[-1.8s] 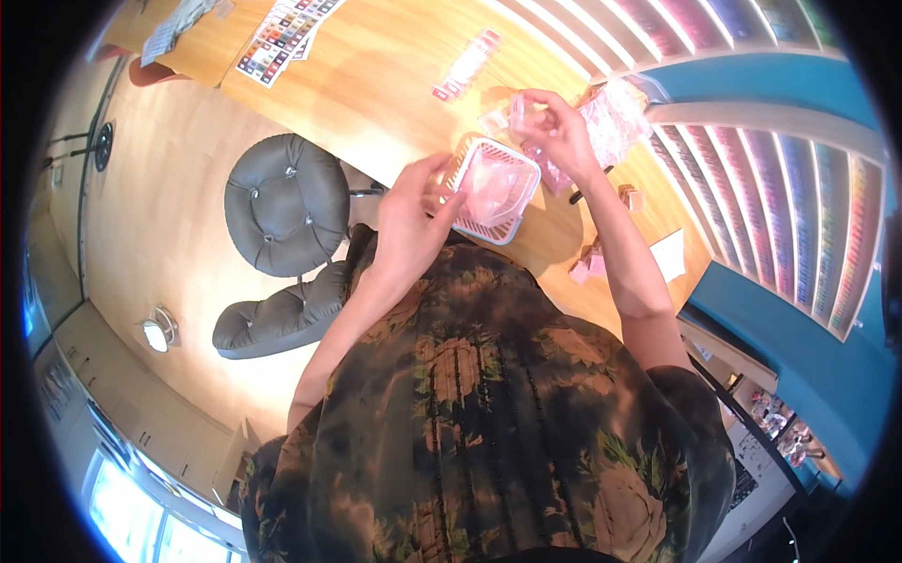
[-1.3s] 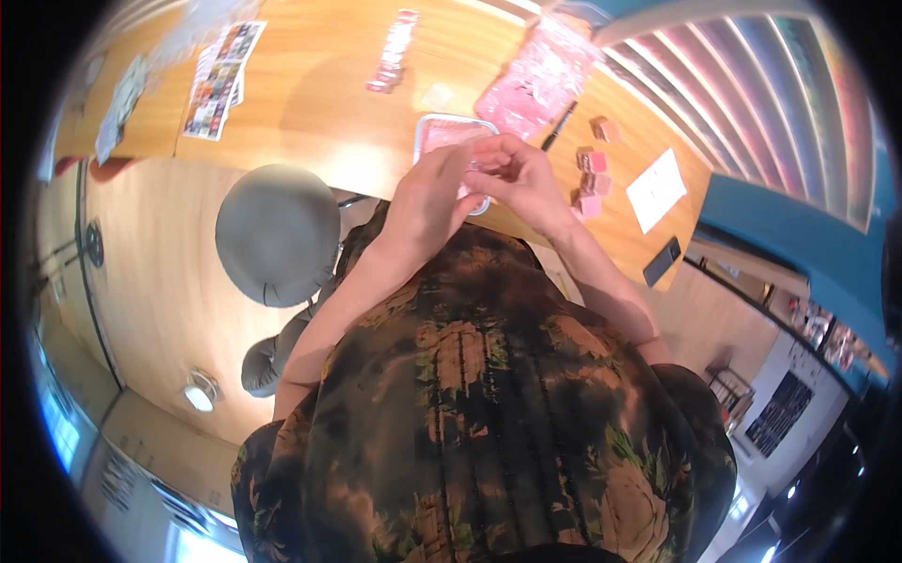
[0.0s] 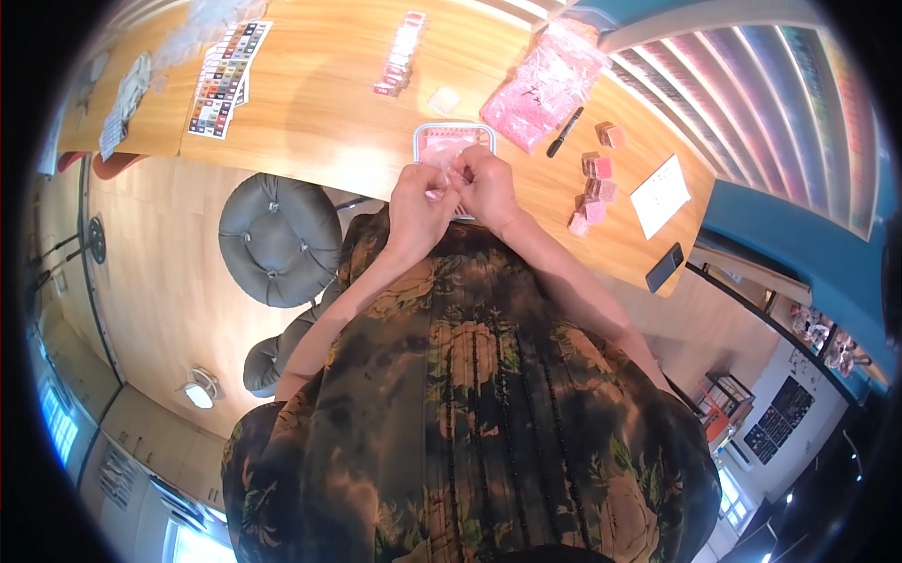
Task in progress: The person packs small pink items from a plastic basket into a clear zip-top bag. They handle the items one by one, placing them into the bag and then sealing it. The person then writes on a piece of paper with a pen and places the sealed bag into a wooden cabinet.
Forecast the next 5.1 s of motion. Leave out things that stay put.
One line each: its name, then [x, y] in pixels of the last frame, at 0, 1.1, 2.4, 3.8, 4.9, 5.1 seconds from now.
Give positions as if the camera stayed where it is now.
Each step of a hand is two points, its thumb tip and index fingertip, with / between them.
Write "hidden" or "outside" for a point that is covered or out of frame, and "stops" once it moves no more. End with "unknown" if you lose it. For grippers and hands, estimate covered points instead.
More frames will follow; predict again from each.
clear zip bag of pink beads labeled F22: [450, 153] [444, 163] [448, 175] [461, 166] [454, 184] [456, 176]
small clear box of pale pink beads: [452, 176] [472, 168] [474, 165] [584, 228] stops
small clear box of pale pink beads: [444, 100] [444, 100] [444, 100] [444, 100] [443, 144] [466, 171]
left hand: [449, 188]/[439, 186] [442, 189]/[433, 185] [467, 188]/[458, 144] [443, 140]/[443, 140] [447, 168]/[428, 119] [473, 182]/[477, 139]
right hand: [451, 174]/[463, 171] [491, 166]/[492, 170] [498, 157]/[496, 155] [570, 231]/[600, 234] [451, 138]/[439, 117] [472, 165]/[460, 151]

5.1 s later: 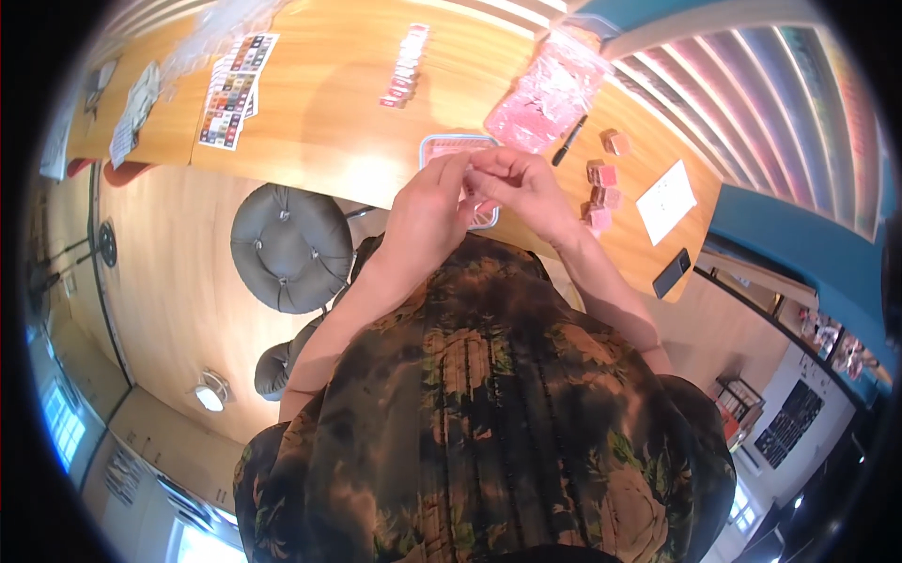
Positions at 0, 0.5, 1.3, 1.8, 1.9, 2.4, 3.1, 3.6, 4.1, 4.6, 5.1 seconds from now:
clear zip bag of pink beads labeled F22: [458, 190] [460, 173] [450, 168] [446, 172] [445, 176] [446, 180] [448, 180] [448, 177] [451, 175] [452, 175] [460, 182]
small clear box of pale pink beads: [469, 184] [504, 220] [460, 190] [462, 197] [462, 188] [471, 186] [466, 188] [477, 193] [484, 194] [480, 197] [488, 199]
left hand: [476, 195]/[478, 154] [488, 243]/[496, 193] [458, 209]/[446, 214] [466, 218]/[462, 219] [469, 213]/[465, 215] [471, 212]/[463, 217] [465, 212]/[454, 218] [460, 211]/[451, 214] [463, 212]/[453, 212] [465, 211]/[456, 211] [488, 215]/[475, 173]
right hand: [474, 179]/[463, 165] [522, 210]/[502, 201] [459, 182]/[473, 179] [459, 197]/[463, 191] [461, 191]/[460, 188] [493, 180]/[493, 183] [488, 180]/[491, 183] [504, 181]/[503, 183] [507, 181]/[508, 182] [503, 183]/[503, 186] [512, 180]/[510, 180]

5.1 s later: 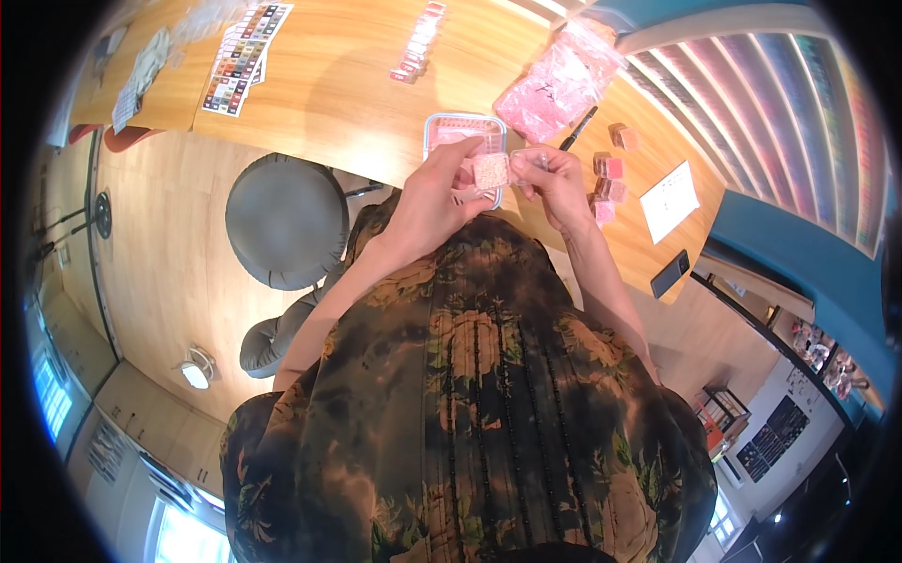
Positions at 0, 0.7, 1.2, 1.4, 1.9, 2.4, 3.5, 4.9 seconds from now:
clear zip bag of pink beads labeled F22: [462, 158] [479, 166] [491, 172] [479, 174] [454, 158] [445, 158] [450, 143] [448, 143]
small clear box of pale pink beads: [490, 170] [561, 155] [613, 241] [610, 238] [652, 216] stops
left hand: [489, 194]/[479, 149] [507, 160]/[503, 135] [518, 155]/[520, 152] [488, 133]/[491, 128] [453, 203]/[423, 188] [408, 189]/[404, 189] [409, 139]/[402, 129] [417, 125]/[412, 123]
right hand: [516, 161]/[515, 161] [513, 179]/[529, 148] [574, 242]/[607, 237] [576, 235]/[607, 234] [521, 171]/[521, 155] [476, 130]/[465, 117] [479, 103]/[479, 106] [463, 106]/[460, 102]

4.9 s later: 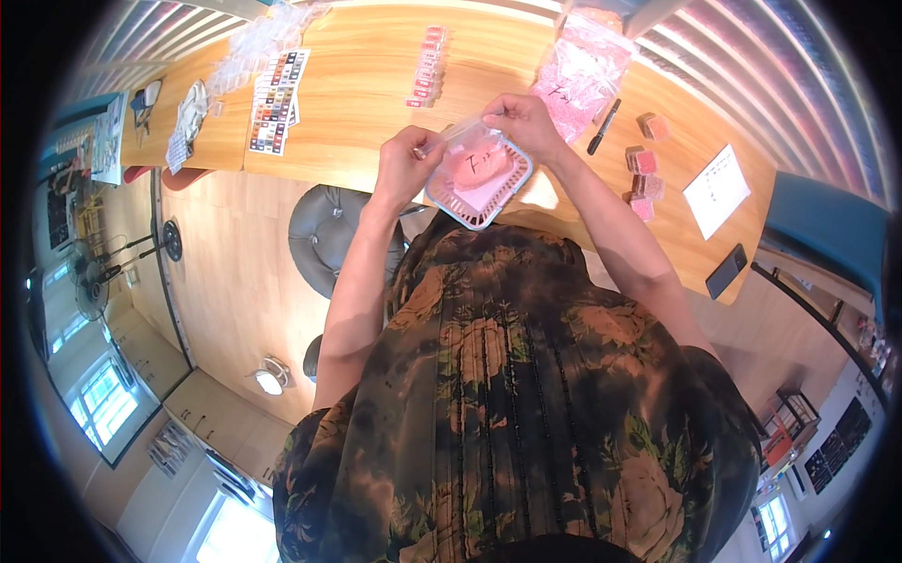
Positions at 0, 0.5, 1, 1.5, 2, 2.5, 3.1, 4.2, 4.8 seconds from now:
clear zip bag of pink beads labeled F22: [476, 159] [515, 168] [506, 161] [513, 166] [513, 173] [526, 186] [525, 195] [526, 203] [517, 202]
left hand: [441, 146]/[438, 145] [464, 176]/[464, 167] [453, 98]/[447, 104] [470, 97]/[465, 101] [467, 101]/[462, 98] [474, 116]/[469, 109] [465, 125]/[465, 124] [473, 131]/[472, 127] [484, 126]/[481, 126]
right hand: [485, 121]/[483, 118] [567, 186]/[491, 103] [534, 168]/[445, 144] [499, 154]/[463, 138] [483, 147]/[489, 160] [487, 158]/[501, 175] [486, 170]/[485, 184] [477, 177]/[481, 198] [468, 185]/[465, 191]

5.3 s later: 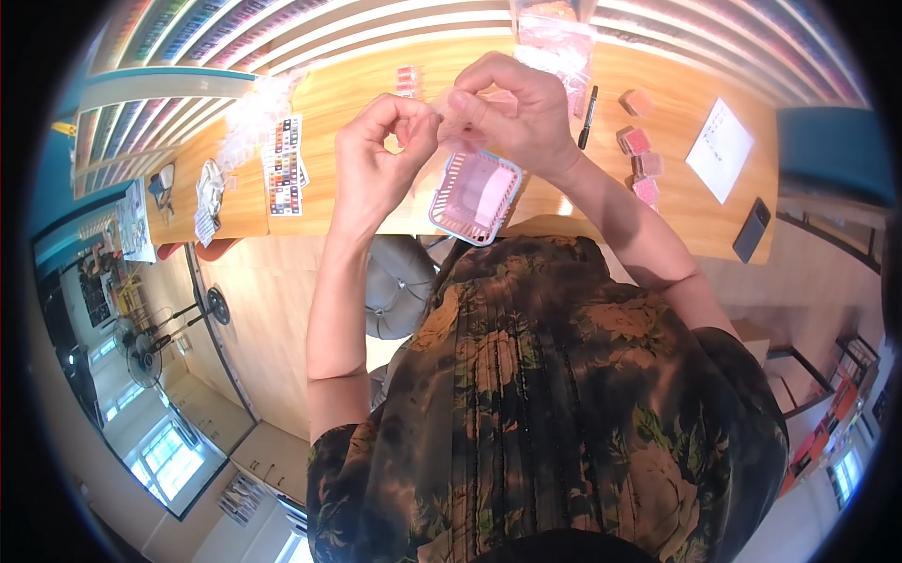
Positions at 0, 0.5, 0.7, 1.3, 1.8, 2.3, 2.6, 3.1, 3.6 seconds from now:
clear zip bag of pink beads labeled F22: [476, 124] [491, 106] [501, 107] [485, 100] [500, 90] [494, 98] [523, 90] [561, 101] [543, 100]
left hand: [433, 120]/[432, 118] [440, 109]/[441, 109] [435, 108]/[439, 102] [403, 36]/[425, 26] [427, 31]/[442, 23] [438, 48]/[456, 44] [509, 122]/[504, 102] [549, 136]/[548, 111] [526, 126]/[514, 104]
right hand: [457, 98]/[462, 97] [510, 63]/[514, 60] [547, 55]/[544, 53] [505, 136]/[483, 78] [501, 132]/[499, 109] [493, 106]/[490, 93] [527, 99]/[527, 80] [569, 138]/[579, 117] [594, 166]/[595, 165]

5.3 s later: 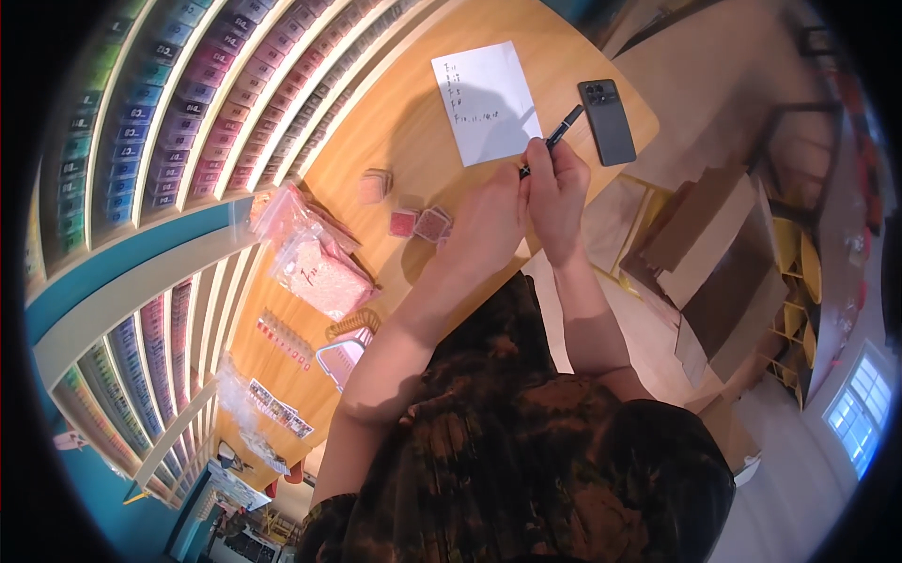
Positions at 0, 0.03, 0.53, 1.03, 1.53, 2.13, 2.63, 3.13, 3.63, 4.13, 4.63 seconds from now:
clear zip bag of pink beads labeled F22: [321, 274] [321, 274] [321, 274] [321, 274] [321, 274] [321, 274] [321, 274] [321, 274] [321, 274] [321, 274] [341, 257]
black marker pen: [555, 137] [558, 134] [668, 86] [536, 112] [523, 118] [524, 118] [532, 125] [511, 175] [476, 229] [439, 239] hidden
black marker cap: [524, 172] [526, 171] [485, 211] [500, 170] [500, 168] [499, 166] [498, 168] [465, 169] [472, 203] [477, 199] hidden
left hand: [520, 186]/[513, 188] [522, 184]/[515, 186] [488, 224]/[480, 223] [492, 173]/[493, 162] [489, 177]/[495, 154] [492, 174]/[493, 159] [494, 172]/[495, 158] [468, 177]/[472, 164] [469, 218]/[470, 207] [472, 235]/[450, 208] [299, 256]/[292, 259]
right hand: [534, 143]/[527, 167] [537, 141]/[529, 166] [663, 86]/[647, 94] [513, 116]/[522, 110] [505, 124]/[511, 122] [508, 121]/[516, 119] [519, 125]/[529, 120] [521, 156]/[521, 156] [489, 189]/[494, 191] [475, 173]/[485, 190] [397, 197]/[408, 194]

